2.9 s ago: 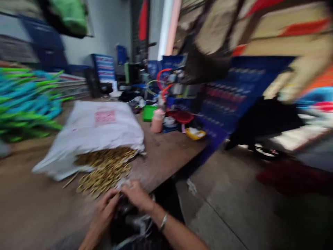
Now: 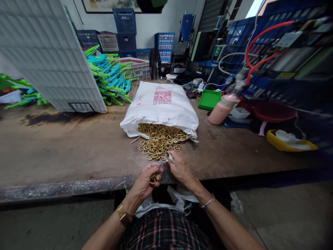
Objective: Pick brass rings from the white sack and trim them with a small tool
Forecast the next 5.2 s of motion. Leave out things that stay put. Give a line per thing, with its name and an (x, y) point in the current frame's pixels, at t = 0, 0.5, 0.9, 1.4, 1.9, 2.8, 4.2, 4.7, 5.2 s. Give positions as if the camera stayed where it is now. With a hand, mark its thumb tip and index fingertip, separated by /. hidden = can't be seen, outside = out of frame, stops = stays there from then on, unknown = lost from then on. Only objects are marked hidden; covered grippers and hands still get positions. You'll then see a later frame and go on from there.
small white-handled knife: (171, 158) (167, 166) (168, 164) (167, 164) (167, 166) (164, 170) (182, 148) (180, 148) (171, 163)
handful of brass rings: (153, 179) hidden hidden hidden hidden hidden (154, 201) hidden hidden
brass ring: (168, 156) (160, 171) (159, 170) (159, 172) (159, 174) (159, 172) hidden hidden hidden
brass ring: hidden hidden hidden hidden hidden (176, 148) (181, 145) (176, 151) (162, 166)
left hand: (159, 166)/(158, 166) (160, 167)/(159, 172) (158, 169)/(161, 172) (158, 170)/(158, 171) (159, 171)/(158, 172) (159, 168)/(158, 173) (160, 190)/(159, 192) (162, 192)/(163, 193) (159, 164)/(158, 162)
right hand: (170, 158)/(167, 157) (162, 166)/(160, 168) (160, 164)/(162, 172) (161, 165)/(163, 172) (161, 166)/(163, 172) (166, 174)/(162, 175) (180, 149)/(180, 145) (178, 149)/(179, 148) (165, 162)/(165, 163)

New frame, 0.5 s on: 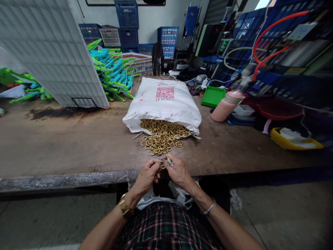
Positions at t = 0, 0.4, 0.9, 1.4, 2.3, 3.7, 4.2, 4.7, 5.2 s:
small white-handled knife: (169, 160) (170, 159) (169, 159) (169, 161) (166, 165) (184, 144) (182, 144) (173, 158) (168, 160)
brass ring: hidden hidden hidden hidden (178, 143) (184, 141) (178, 147) (165, 161) (159, 159)
left hand: (162, 162)/(161, 167) (161, 164)/(163, 166) (160, 165)/(160, 165) (162, 165)/(160, 166) (161, 163)/(160, 167) (161, 184)/(160, 186) (163, 186)/(164, 187) (161, 159)/(160, 157) (159, 161)/(161, 164)
right hand: (164, 161)/(163, 162) (163, 159)/(164, 166) (163, 160)/(165, 166) (163, 161)/(165, 166) (168, 169)/(164, 170) (182, 145)/(182, 142) (180, 145)/(181, 144) (167, 157)/(167, 158) (162, 158)/(163, 163)

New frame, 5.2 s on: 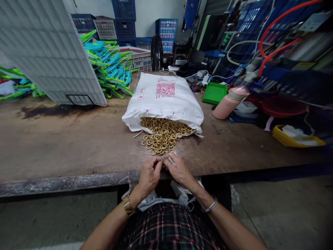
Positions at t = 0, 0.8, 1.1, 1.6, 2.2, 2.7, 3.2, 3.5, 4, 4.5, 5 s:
small white-handled knife: (171, 160) (171, 157) (165, 164) (168, 158) (168, 158) (167, 160) (170, 156) (169, 155) (170, 154) (167, 157) (169, 157)
left hand: (161, 162)/(163, 165) (163, 162)/(163, 167) (162, 160)/(161, 163) (162, 161)/(160, 166) (159, 160)/(160, 165) (160, 161)/(158, 164) (158, 162)/(157, 158) (160, 162)/(160, 159) (161, 164)/(162, 161) (161, 162)/(161, 165) (158, 162)/(158, 166)
right hand: (164, 158)/(165, 163) (166, 156)/(165, 163) (169, 168)/(164, 166) (172, 162)/(168, 159) (160, 160)/(160, 166) (161, 158)/(160, 163) (162, 160)/(161, 159) (162, 160)/(161, 159) (161, 160)/(162, 160) (160, 158)/(163, 164) (164, 158)/(165, 165)

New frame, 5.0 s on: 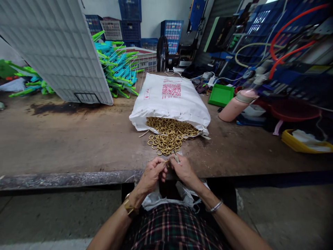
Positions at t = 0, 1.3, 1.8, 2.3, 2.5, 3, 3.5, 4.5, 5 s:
small white-handled knife: (176, 158) (163, 152) (177, 149) (176, 154) (175, 156) (174, 155) (172, 156) (167, 164) (166, 163)
brass ring: (168, 162) (154, 164) hidden hidden hidden hidden hidden hidden hidden
brass ring: hidden hidden (173, 147) (166, 158) (165, 160) (165, 160) (164, 161) (163, 161) (161, 163)
left hand: (166, 162)/(165, 166) (150, 163)/(149, 165) (154, 159)/(154, 162) (164, 158)/(162, 156) (166, 158)/(164, 164) (167, 159)/(166, 163) (165, 159)/(164, 165) (162, 159)/(161, 165) (161, 160)/(160, 166)
right hand: (170, 158)/(172, 165) (167, 154)/(164, 152) (171, 147)/(171, 151) (168, 154)/(169, 159) (166, 156)/(168, 160) (165, 155)/(167, 161) (164, 157)/(167, 164) (167, 167)/(164, 169) (168, 168)/(163, 167)

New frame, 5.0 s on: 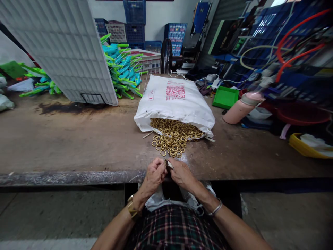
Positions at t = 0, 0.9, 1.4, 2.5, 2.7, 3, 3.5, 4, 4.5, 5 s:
small white-handled knife: (170, 165) (164, 152) (164, 154) (159, 158) (168, 153) (171, 157) (169, 161) (171, 158) (171, 157) (170, 164)
handful of brass rings: hidden (151, 177) (152, 175) (149, 170) (152, 172) hidden hidden hidden hidden hidden
brass ring: (166, 164) (155, 168) hidden hidden hidden hidden hidden hidden hidden hidden
left hand: (166, 161)/(164, 167) (155, 165)/(156, 162) (156, 163)/(155, 167) (153, 161)/(150, 159) (156, 159)/(154, 160) (162, 159)/(161, 162) (165, 165)/(166, 167) (165, 162)/(166, 166) (165, 162)/(164, 167) (163, 162)/(162, 166)
right hand: (172, 169)/(167, 168) (164, 154)/(167, 151) (167, 157)/(166, 154) (160, 159)/(160, 156) (163, 154)/(165, 157) (163, 157)/(165, 160) (163, 159)/(167, 166) (165, 158)/(167, 165) (166, 158)/(168, 165) (169, 165)/(167, 168)

